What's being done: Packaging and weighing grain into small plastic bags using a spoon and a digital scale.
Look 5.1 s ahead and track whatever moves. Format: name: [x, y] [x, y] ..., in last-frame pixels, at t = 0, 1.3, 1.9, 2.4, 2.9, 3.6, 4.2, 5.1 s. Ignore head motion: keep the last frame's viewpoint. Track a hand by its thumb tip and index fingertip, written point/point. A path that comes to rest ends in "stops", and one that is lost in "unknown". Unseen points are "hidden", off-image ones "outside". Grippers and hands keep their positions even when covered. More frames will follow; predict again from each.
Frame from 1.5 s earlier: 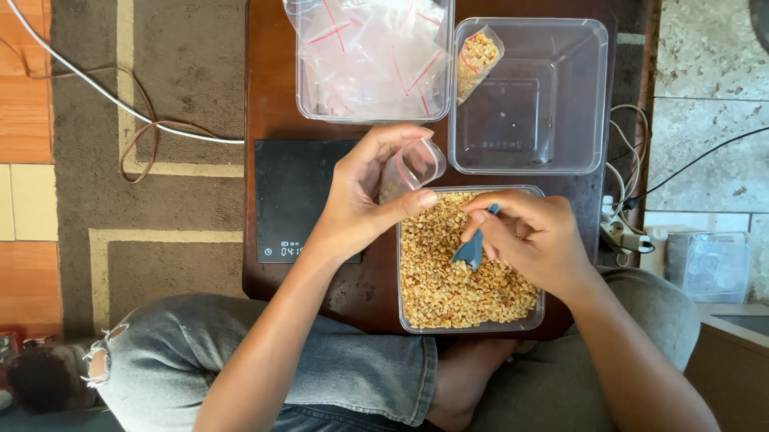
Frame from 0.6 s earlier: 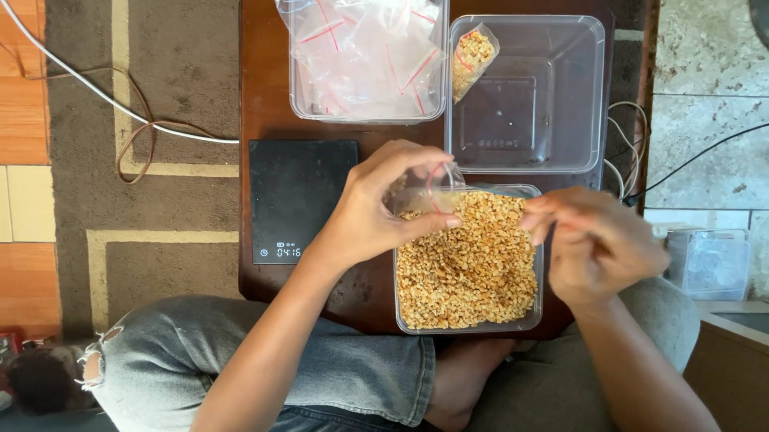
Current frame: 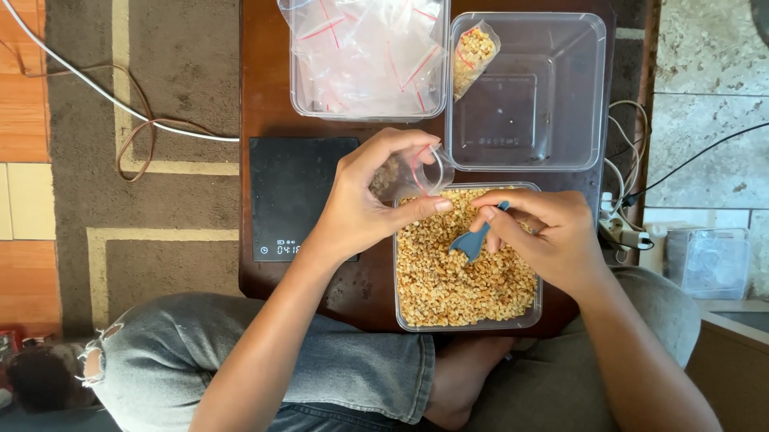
small clear zip bag: [408, 175] [402, 166] [404, 166] [430, 193] [395, 159] [398, 161] [425, 192] [419, 175]
blue plastic spoon: [476, 236] [464, 234] [494, 231] [514, 198] [492, 200] [482, 237] [484, 189] [485, 229]
left hand: [449, 206]/[435, 141] [430, 192]/[426, 134] [433, 200]/[424, 131] [463, 233]/[455, 167] [429, 189]/[418, 127] [435, 188]/[420, 125] [461, 225]/[453, 163] [449, 208]/[443, 154]
right hand: [488, 214]/[474, 205] [477, 216]/[466, 203] [515, 195]/[504, 188] [572, 185]/[554, 188] [522, 186]/[510, 183] [504, 208]/[489, 201] [533, 231]/[521, 215] [500, 205]/[489, 194]

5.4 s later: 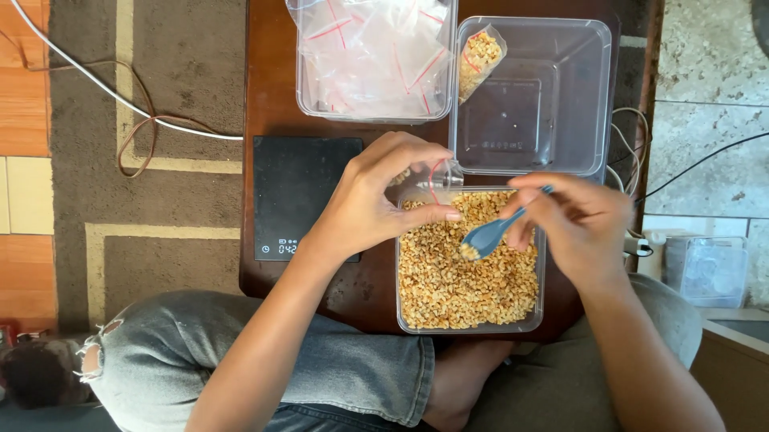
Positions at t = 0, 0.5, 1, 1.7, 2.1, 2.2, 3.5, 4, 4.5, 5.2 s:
small clear zip bag: [425, 181] [432, 195] [407, 163] [415, 176] [429, 191] [426, 190] [430, 190] [406, 164] [409, 167] [425, 192]
blue plastic spoon: [500, 227] [491, 189] [473, 243] [502, 228] [496, 190] [499, 183] [517, 189] [481, 213] [484, 232] [477, 203]
left hand: [457, 220]/[451, 161] [466, 233]/[460, 168] [437, 193]/[420, 134] [454, 214]/[445, 150] [466, 233]/[460, 166] [463, 230]/[456, 162] [464, 230]/[458, 164] [444, 194]/[432, 137] [447, 198]/[434, 139] [461, 231]/[455, 169]
right hand: [521, 195]/[512, 185] [538, 219]/[530, 211] [482, 226]/[469, 218] [531, 193]/[522, 182] [554, 217]/[551, 198] [566, 220]/[559, 199] [571, 190]/[563, 180] [511, 205]/[506, 194] [508, 207]/[498, 198] [527, 229]/[520, 213]

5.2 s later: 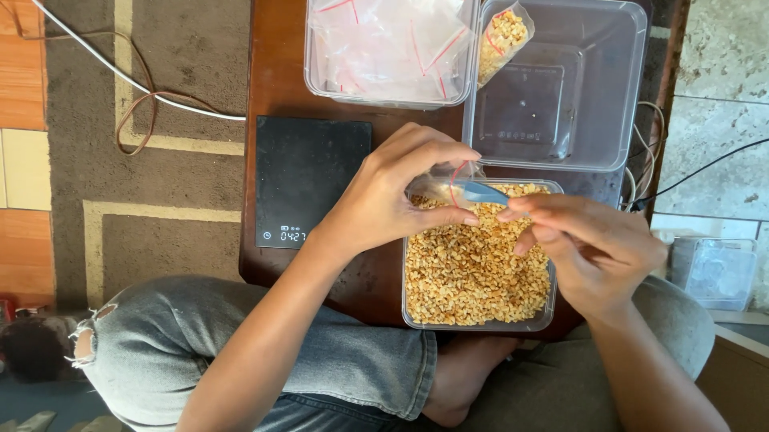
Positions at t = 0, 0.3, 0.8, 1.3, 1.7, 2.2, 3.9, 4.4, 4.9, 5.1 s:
small clear zip bag: [441, 184] [429, 170] [382, 142] [432, 166] [442, 184] [409, 170] [428, 165] [415, 164] stops
blue plastic spoon: [495, 197] [542, 186] [475, 243] [549, 203] [510, 198] [444, 166] [462, 163] [451, 162] stops
left hand: [477, 227]/[475, 160] [466, 211]/[460, 148] [341, 116]/[399, 96] [468, 218]/[462, 133] [478, 234]/[483, 153] [449, 209]/[444, 134] [465, 216]/[460, 134] [454, 216]/[446, 132] [445, 201]/[441, 126] [447, 199]/[441, 131]
right hand: [548, 227]/[540, 210] [618, 217]/[606, 194] [503, 228]/[489, 215] [630, 183]/[609, 175] [590, 261]/[585, 202] [448, 419]/[425, 417] unknown

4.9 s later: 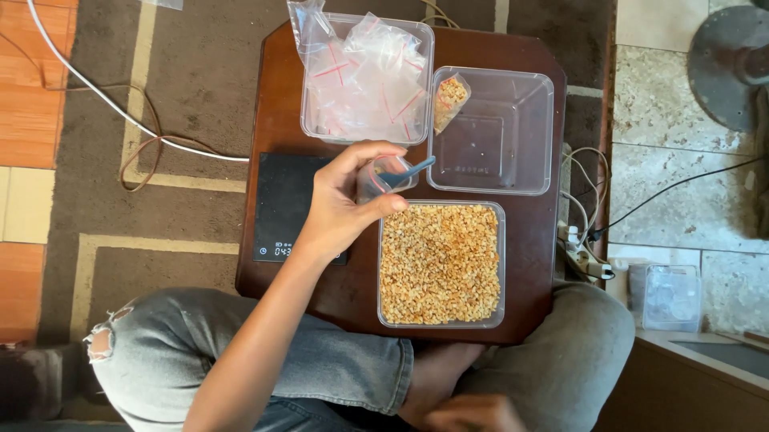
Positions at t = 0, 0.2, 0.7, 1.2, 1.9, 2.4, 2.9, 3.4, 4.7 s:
small clear zip bag: [384, 179] [383, 179] [408, 189] [426, 178] [380, 136] [381, 146] [403, 164] [417, 183] [411, 173]
blue plastic spoon: [405, 174] [408, 172] [445, 183] [455, 173] [470, 204] [459, 225] [477, 216] [466, 195] [492, 209]
left hand: [406, 204]/[401, 153] [406, 201]/[400, 155] [443, 218]/[438, 162] [460, 208]/[450, 147] [413, 156]/[391, 112] [421, 166]/[403, 119] [436, 192]/[423, 141] [442, 212]/[439, 162] [434, 198]/[429, 151]
right hand: [431, 425]/[426, 423] [581, 356]/[562, 371] [584, 269]/[582, 259] [477, 181]/[480, 156] [502, 198]/[493, 206] [488, 208]/[484, 206] [507, 189]/[501, 192] [526, 205]/[509, 217] [537, 183]/[527, 186]

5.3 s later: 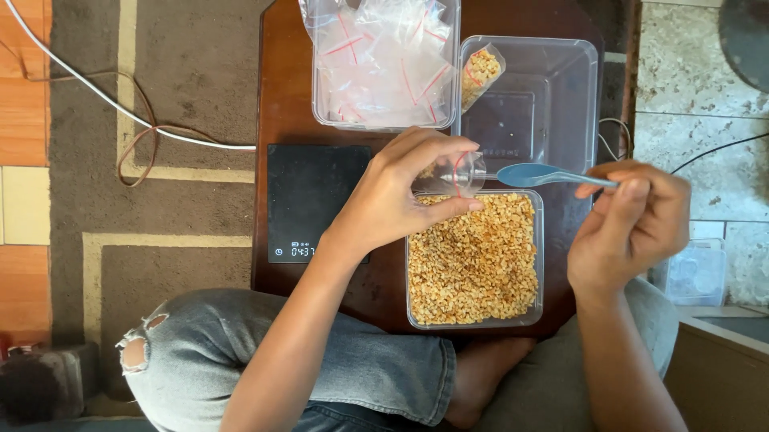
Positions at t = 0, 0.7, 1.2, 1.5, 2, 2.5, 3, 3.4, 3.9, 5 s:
small clear zip bag: [449, 174] [415, 188] [408, 216] [421, 206] [427, 199] [417, 188] [419, 189] [421, 189] [437, 204] [429, 194]
blue plastic spoon: [553, 176] [473, 200] [486, 207] [529, 180] [519, 192] [465, 229] [488, 215] [503, 208] [516, 198] [472, 242]
left hand: [477, 207]/[475, 149] [449, 208]/[432, 158] [443, 239]/[430, 184] [455, 228]/[443, 176] [460, 221]/[445, 168] [456, 209]/[434, 154] [456, 211]/[434, 154] [456, 215]/[438, 159] [464, 229]/[459, 173] [456, 218]/[447, 170]
right hand: [639, 182]/[619, 179] [498, 191]/[487, 198] [527, 182]/[516, 189] [586, 164]/[568, 171] [589, 200]/[566, 201] [490, 210]/[478, 212] [528, 190]/[518, 197] [548, 185]/[536, 191] [578, 187]/[563, 194] [499, 214]/[489, 224]

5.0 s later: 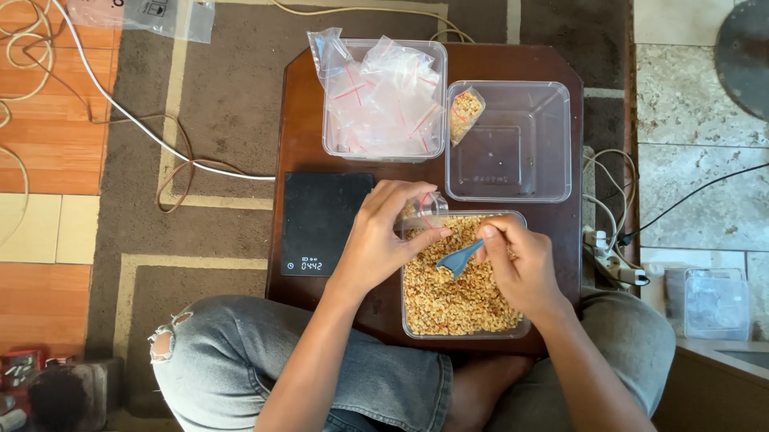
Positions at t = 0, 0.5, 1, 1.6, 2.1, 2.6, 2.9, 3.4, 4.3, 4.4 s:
small clear zip bag: [421, 211] [425, 216] [429, 228] [423, 216] [424, 217] [430, 228] [427, 228] [422, 216] [426, 218] [428, 220]
blue plastic spoon: [463, 256] [495, 235] [475, 228] [455, 261] [483, 256] [505, 225] [480, 225] [476, 249] [490, 245] [501, 234]
left hand: [446, 232]/[435, 190] [448, 240]/[441, 195] [455, 250]/[453, 202] [449, 235]/[440, 194] [448, 235]/[438, 193] [457, 250]/[454, 205] [457, 250]/[455, 202] [452, 235]/[440, 191] [449, 239]/[441, 194] [450, 242]/[444, 198]
right hand: [486, 230]/[478, 239] [543, 202]/[525, 218] [521, 228]/[508, 234] [467, 242]/[457, 242] [517, 222]/[503, 235] [562, 210]/[542, 218] [526, 229]/[513, 233] [504, 231]/[492, 238] [533, 217]/[518, 227] [553, 212]/[535, 222]

